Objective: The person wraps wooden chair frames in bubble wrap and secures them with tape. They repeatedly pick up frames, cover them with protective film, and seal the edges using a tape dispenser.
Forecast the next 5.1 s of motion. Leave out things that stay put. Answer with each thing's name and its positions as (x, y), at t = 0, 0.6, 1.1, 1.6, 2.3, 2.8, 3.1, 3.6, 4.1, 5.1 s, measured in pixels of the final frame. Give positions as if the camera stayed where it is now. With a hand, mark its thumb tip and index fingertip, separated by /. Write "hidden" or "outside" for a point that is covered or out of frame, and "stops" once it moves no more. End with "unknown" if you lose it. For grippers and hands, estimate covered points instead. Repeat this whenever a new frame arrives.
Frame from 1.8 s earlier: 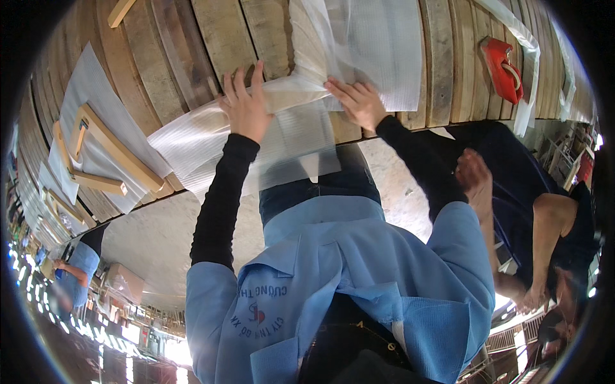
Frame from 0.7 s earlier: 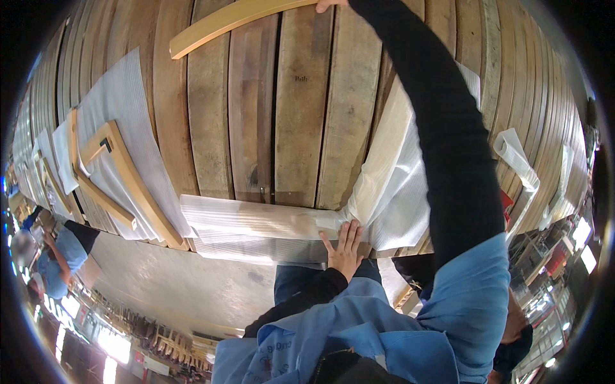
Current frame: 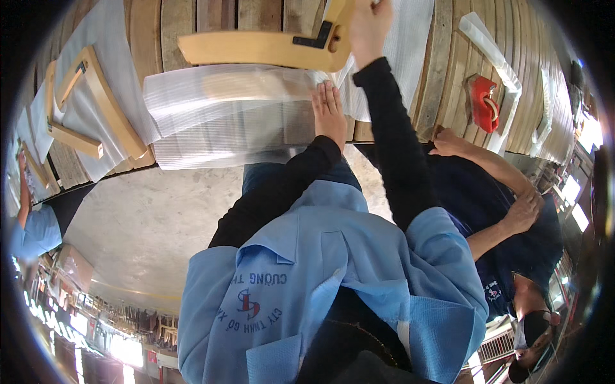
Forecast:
L-shaped wooden chair frame with black bracket: (312, 50) (317, 89) (315, 82) (315, 82) (252, 79) (265, 79) (271, 96) (256, 110) (268, 96) (252, 92)
foam-covered L-shaped wooden chair frame: (303, 86) hidden hidden hidden (259, 84) (259, 88) (264, 103) (271, 100) (285, 80) (270, 78)
white foam wrap sheet: (233, 115) (233, 115) (238, 127) (263, 63) (163, 78) (162, 123) (209, 151) (283, 189) (371, 163) (353, 181)
left hand: (338, 113)/(333, 88) (300, 169)/(298, 161) (225, 169)/(232, 168) (214, 19)/(224, 24) (246, 77)/(230, 62) (271, 122)/(258, 93) (258, 67)/(250, 35) (268, 170)/(265, 141) (289, 160)/(296, 136) (242, 119)/(233, 94)
right hand: outside (349, 39)/(359, 49) (286, 161)/(302, 158) (373, 54)/(380, 44) (262, 91)/(270, 61) (271, 116)/(231, 88) (277, 123)/(247, 101) (277, 120)/(257, 86) (270, 124)/(291, 94) (264, 118)/(299, 95)

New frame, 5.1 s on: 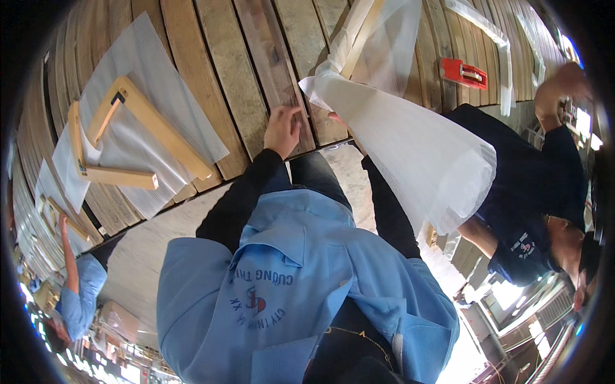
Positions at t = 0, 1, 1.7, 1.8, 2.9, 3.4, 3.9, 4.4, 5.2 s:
L-shaped wooden chair frame with black bracket: (336, 84) (368, 71) (360, 68) (356, 70) (488, 219) (446, 208) (431, 223) (417, 261) (360, 293)
foam-covered L-shaped wooden chair frame: (330, 80) (309, 70) (299, 75) (293, 78) hidden hidden hidden hidden hidden
white foam wrap sheet: (418, 149) (259, 141) (230, 158) (228, 166) outside outside outside outside (97, 22)
white foam wrap sheet: (384, 43) (384, 43) (384, 43) (384, 43) (384, 43) (384, 43) (384, 43) (384, 43) (331, 69)
left hand: (305, 123)/(292, 102) (298, 80)/(293, 68) (268, 93)/(266, 87) (268, 96)/(265, 90) (367, 94)/(353, 46) (388, 94)/(371, 50) (378, 102)/(361, 63) (363, 111)/(347, 64) (199, 82)/(178, 29)
right hand: (332, 114)/(356, 90) (465, 87)/(462, 87) (433, 65)/(430, 63) (422, 66)/(420, 63) (371, 115)/(411, 96) (399, 174)/(397, 158) (335, 114)/(373, 119) (331, 126)/(364, 79) (417, 77)/(411, 88)

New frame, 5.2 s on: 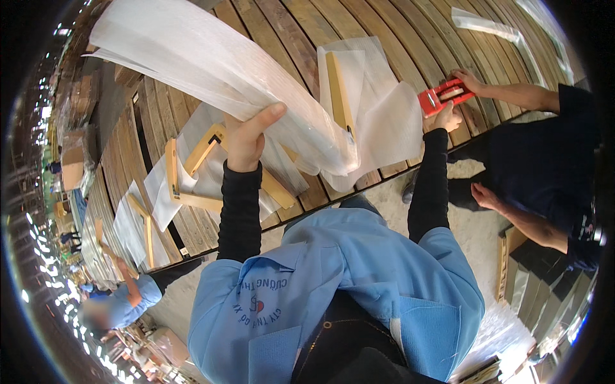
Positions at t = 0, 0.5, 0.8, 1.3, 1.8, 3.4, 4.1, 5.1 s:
L-shaped wooden chair frame with black bracket: (336, 149) (330, 158) (315, 153) (304, 146) (301, 165) (307, 151) (330, 138) (313, 99)
white foam wrap sheet: (216, 72) (213, 96) (231, 80) (250, 74) (248, 94) (235, 148) (270, 141) (260, 140)
white foam wrap sheet: (370, 106) (354, 108) (351, 100) (354, 91) (358, 78) (384, 97) (347, 89) (312, 73)
left hand: (276, 107)/(260, 82) (288, 155)/(277, 125) (297, 129)/(281, 101) (287, 103)/(278, 76) (289, 122)/(284, 97) (253, 142)/(249, 144) (316, 99)/(320, 98) (304, 102)/(320, 93)
right hand: (450, 100)/(451, 112) (435, 99)/(432, 105) (432, 96)/(430, 98) (374, 118)/(369, 126) (301, 147)/(346, 142) (394, 103)/(401, 107) (300, 114)/(305, 95) (305, 75)/(326, 69)

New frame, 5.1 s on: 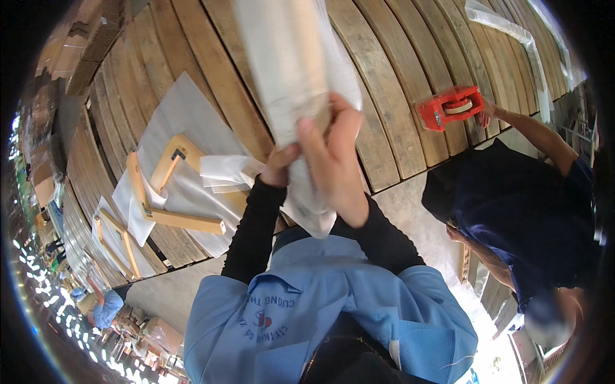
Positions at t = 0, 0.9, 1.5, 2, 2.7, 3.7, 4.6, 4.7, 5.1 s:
L-shaped wooden chair frame with black bracket: (306, 144) (298, 118) (315, 134) (332, 137) (324, 130) (324, 130) (322, 243) (322, 236) (313, 172)
white foam wrap sheet: (235, 173) (281, 177) (268, 195) (274, 197) (272, 196) (286, 186) (362, 201) (358, 199) (362, 177)
white foam wrap sheet: (293, 62) (253, 34) (207, 71) (210, 81) (220, 55) (282, 4) (262, 223) (275, 221) (281, 171)
left hand: (293, 147)/(309, 116) (318, 150)/(308, 100) (314, 126)/(314, 108) (312, 130)/(318, 119) (296, 130)/(322, 97) (348, 102)/(284, 55) (189, 234)/(187, 186) (204, 225)/(206, 184) (213, 184)/(224, 156)
right hand: (298, 128)/(327, 102) (318, 137)/(335, 107) (433, 129)/(442, 131) (445, 119)/(440, 117) (347, 109)/(334, 109) (356, 85)/(328, 77) (329, 214)/(320, 201) (342, 215)/(340, 203) (340, 264)/(346, 258)

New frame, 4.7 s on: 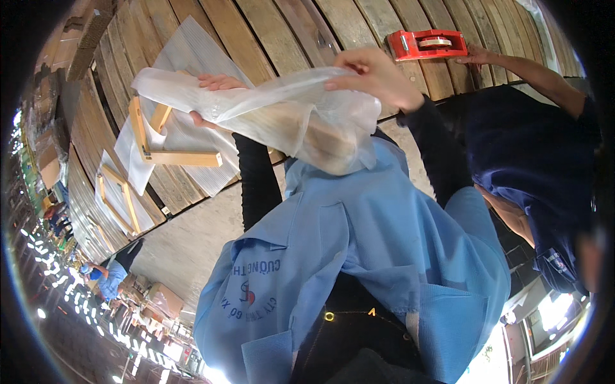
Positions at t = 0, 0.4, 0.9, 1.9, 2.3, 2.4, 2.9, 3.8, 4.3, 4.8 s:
L-shaped wooden chair frame with black bracket: (312, 136) (308, 89) (298, 133) (319, 100) (316, 101) (307, 99) (313, 96) (315, 94) (316, 94) (308, 97)
white foam wrap sheet: (356, 120) (361, 107) (357, 97) (371, 104) (366, 105) (359, 101) (366, 101) (366, 97) (366, 95) (352, 94)
white foam wrap sheet: (259, 106) (276, 89) (259, 114) (268, 85) (263, 85) (256, 87) (261, 83) stops
left hand: (190, 120)/(197, 80) (207, 100)/(220, 77) (208, 106)/(221, 76) (315, 118)/(327, 107) (313, 116)/(325, 108) (314, 116)/(325, 108) (314, 112)/(327, 105) (314, 112)/(327, 106) (313, 113)/(325, 106) (314, 120)/(325, 112)
right hand: (328, 91)/(327, 85) (329, 155)/(335, 144) (320, 171)/(290, 117) (430, 45)/(426, 48) (421, 34)/(417, 40) (417, 35)/(413, 39) (423, 39)/(420, 41) (436, 39)/(451, 43) (418, 42)/(423, 47) (392, 55)/(393, 57)

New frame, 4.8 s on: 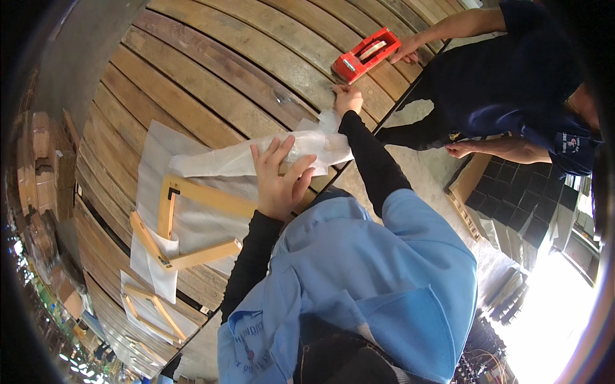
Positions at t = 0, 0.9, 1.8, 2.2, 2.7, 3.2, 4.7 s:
L-shaped wooden chair frame with black bracket: (293, 154) (299, 140) (299, 136) (305, 143) (296, 157) (317, 145) (311, 61)
white foam wrap sheet: (327, 132) (344, 137) (352, 140) (352, 130) (332, 133) (353, 124) (352, 108)
white foam wrap sheet: (245, 159) (245, 157) (246, 152) (252, 153) (253, 162) (276, 148) (251, 90)
left hand: (308, 171)/(313, 160) (306, 163)/(312, 152) (312, 162)/(325, 150) (310, 170)/(324, 159) (311, 176)/(332, 162) (321, 169)/(343, 157) (248, 96)/(257, 98)
right hand: (339, 82)/(340, 82) (348, 147)/(348, 141) (373, 130)/(374, 119) (361, 47)/(360, 49) (343, 65)/(345, 65) (392, 128)/(384, 133) (344, 96)/(350, 91)

